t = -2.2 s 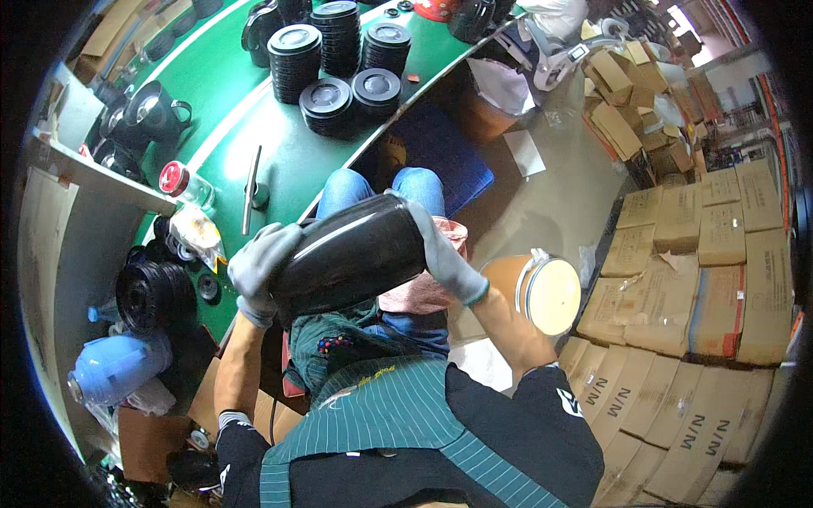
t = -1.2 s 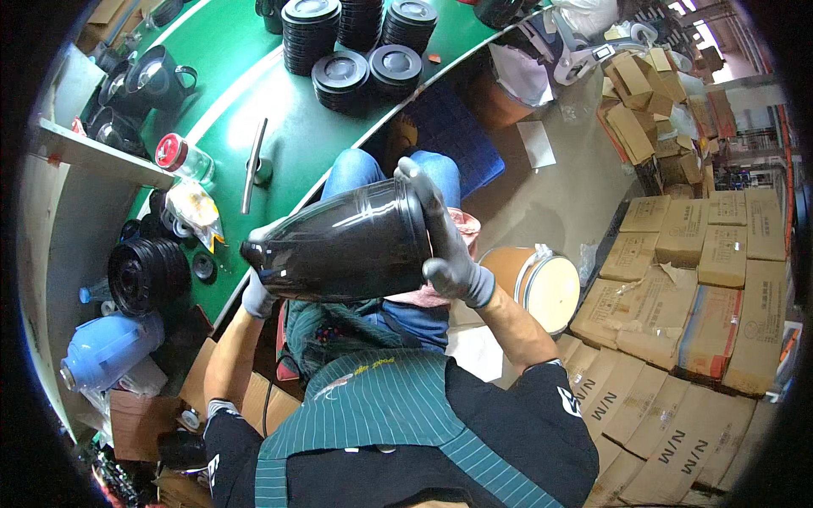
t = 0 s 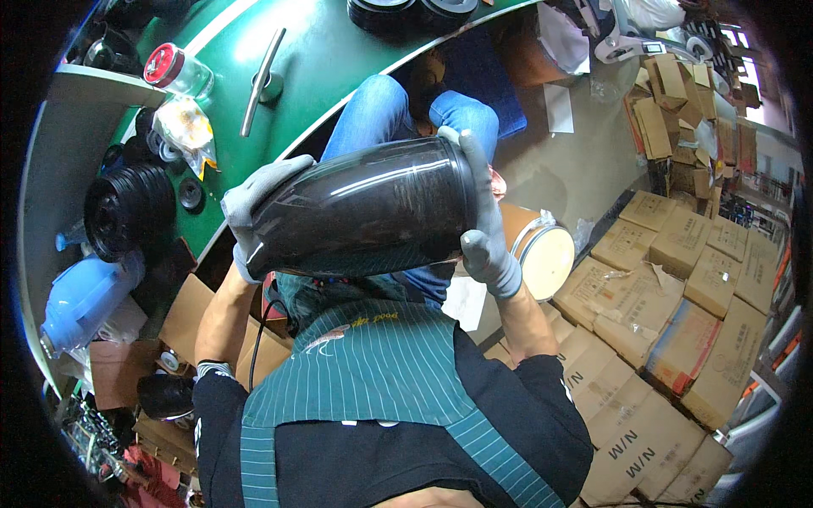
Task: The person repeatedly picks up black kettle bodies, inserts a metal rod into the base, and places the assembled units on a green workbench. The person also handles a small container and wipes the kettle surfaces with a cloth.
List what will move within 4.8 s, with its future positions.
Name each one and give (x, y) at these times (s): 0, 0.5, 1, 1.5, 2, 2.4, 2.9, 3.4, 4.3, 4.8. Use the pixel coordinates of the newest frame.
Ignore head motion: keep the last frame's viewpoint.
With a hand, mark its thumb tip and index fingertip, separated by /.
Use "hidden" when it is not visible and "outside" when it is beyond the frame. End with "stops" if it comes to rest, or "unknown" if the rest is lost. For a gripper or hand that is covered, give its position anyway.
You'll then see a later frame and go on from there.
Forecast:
black kettle shell: (358, 211) (359, 212) (355, 217) (301, 187) (278, 164) (349, 175) (242, 103) (461, 61) hidden hidden
black round base cap: (465, 196) (444, 180) (443, 193) (440, 98) (315, 66) stops
silver glass flask liner: hidden hidden hidden (321, 165) (321, 135) (358, 148) (407, 168) (488, 233) (507, 284) (490, 245)
left hand: (312, 215)/(302, 159) (314, 214)/(307, 171) (310, 215)/(301, 176) (274, 223)/(277, 198) (248, 204)/(247, 178) (321, 229)/(297, 89) (136, 173)/(124, 90) (412, 23)/(405, 0) (730, 189)/(718, 166) (498, 152)/(490, 153)
right hand: (472, 244)/(460, 133) (417, 193)/(435, 139) (440, 186)/(436, 144) (474, 121)/(457, 52) (379, 60)/(368, 50) (369, 200)/(369, 152) (435, 174)/(417, 151) (517, 240)/(488, 203) (525, 289)/(520, 253) (520, 238)/(494, 202)

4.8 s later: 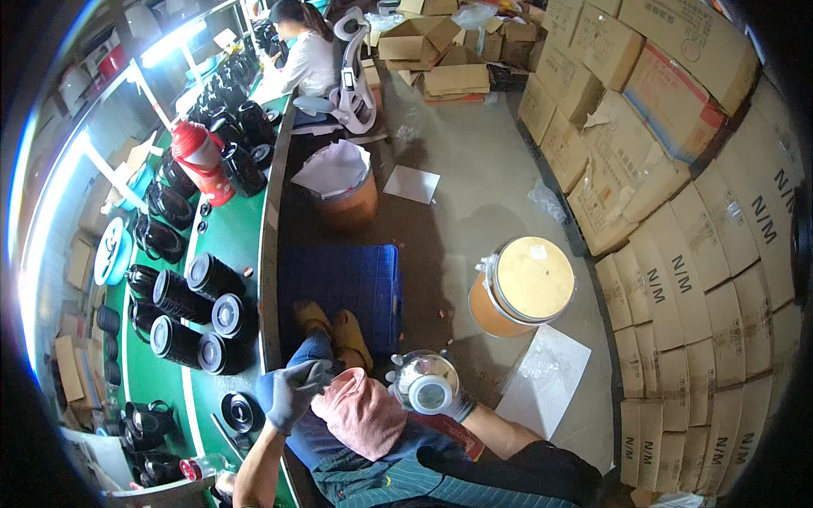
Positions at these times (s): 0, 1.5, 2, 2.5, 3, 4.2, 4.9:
silver glass flask liner: (426, 384) outside outside outside outside outside hidden
left hand: (322, 368)/(327, 368) outside outside outside outside (213, 453)/(206, 449) (153, 423)/(144, 419)
right hand: (436, 353)/(392, 362) (291, 453)/(266, 434) outside (290, 481)/(303, 487) (306, 484)/(312, 491) (333, 358)/(320, 397) (336, 370)/(329, 405)

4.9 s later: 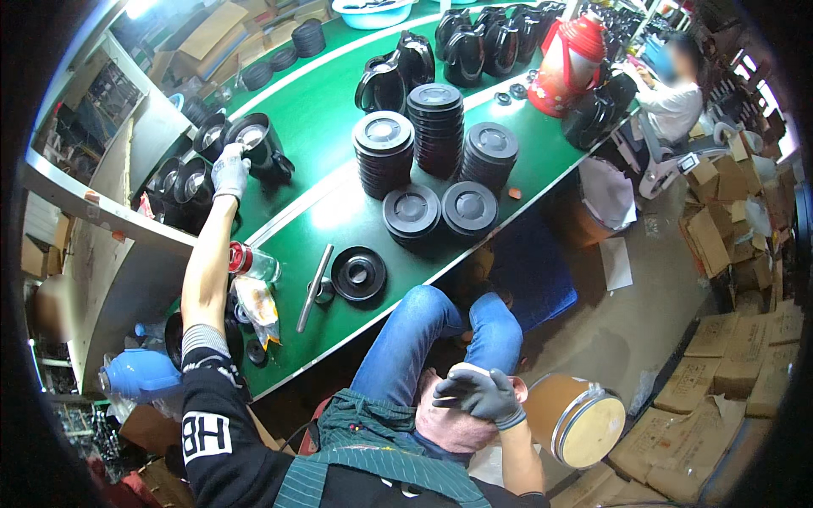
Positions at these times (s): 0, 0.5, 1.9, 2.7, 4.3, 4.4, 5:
black kettle shell: (260, 146) (366, 253) (352, 354) (370, 359) (394, 400) stops
silver glass flask liner: (252, 136) (358, 266) (350, 350) hidden hidden hidden hidden
black round base cap: (469, 206) (469, 206) (467, 204) (420, 362) (460, 399) (461, 394) (451, 394)
left hand: (249, 160)/(245, 148) (326, 299)/(336, 286) (346, 365)/(358, 342) (345, 356)/(365, 339) (349, 388)/(354, 361) (349, 392)/(355, 364) (347, 394)/(357, 373)
right hand: (497, 371)/(448, 376) (376, 353)/(371, 306) (450, 234)/(477, 192) (399, 411)/(415, 341) (417, 424)/(485, 359) (405, 419)/(475, 357) (448, 392)/(459, 366)

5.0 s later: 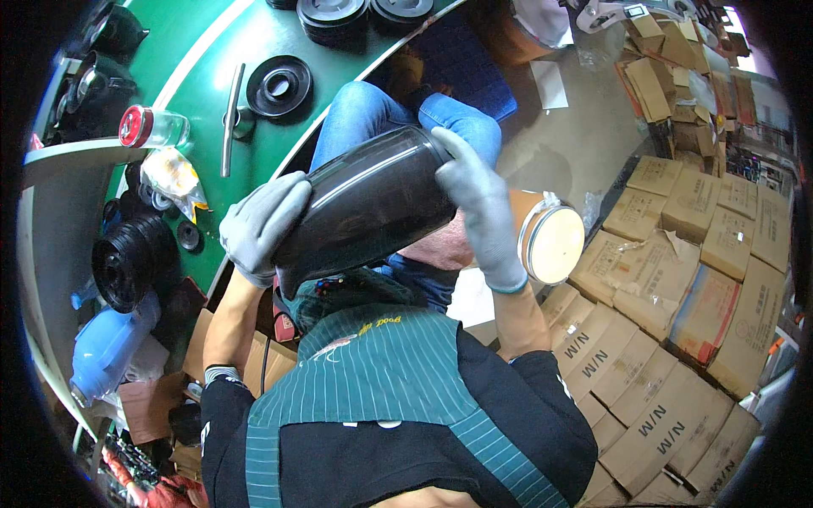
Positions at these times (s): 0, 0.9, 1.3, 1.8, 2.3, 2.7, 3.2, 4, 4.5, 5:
black kettle shell: (362, 207) (365, 212) (320, 190) (306, 228) (306, 291) (283, 311) (261, 254) (433, 222) (641, 201) hidden
silver glass flask liner: hidden hidden (369, 183) (327, 224) (309, 280) (282, 305) (277, 236) (446, 223) (517, 219) (519, 266)
black round base cap: (438, 165) (447, 176) (499, 174) (435, 152) (285, 174) (307, 96) (269, 89) (269, 89) hidden hidden
left hand: (303, 218)/(308, 181) (304, 215)/(304, 180) (257, 181)/(285, 174) (299, 255)/(296, 201) (319, 289)/(302, 240) (264, 319)/(257, 288) (227, 279)/(237, 254) (437, 331)/(493, 255) (624, 248)/(667, 117) (693, 223)/(698, 208)
right hand: (433, 166)/(433, 139) (445, 171)/(425, 150) (511, 186)/(487, 149) (489, 143)/(432, 124) (292, 146)/(275, 157) (328, 64)/(309, 73) (341, 171)/(313, 157) (473, 196)/(454, 165) (528, 247)/(517, 210) (529, 287)/(525, 255)

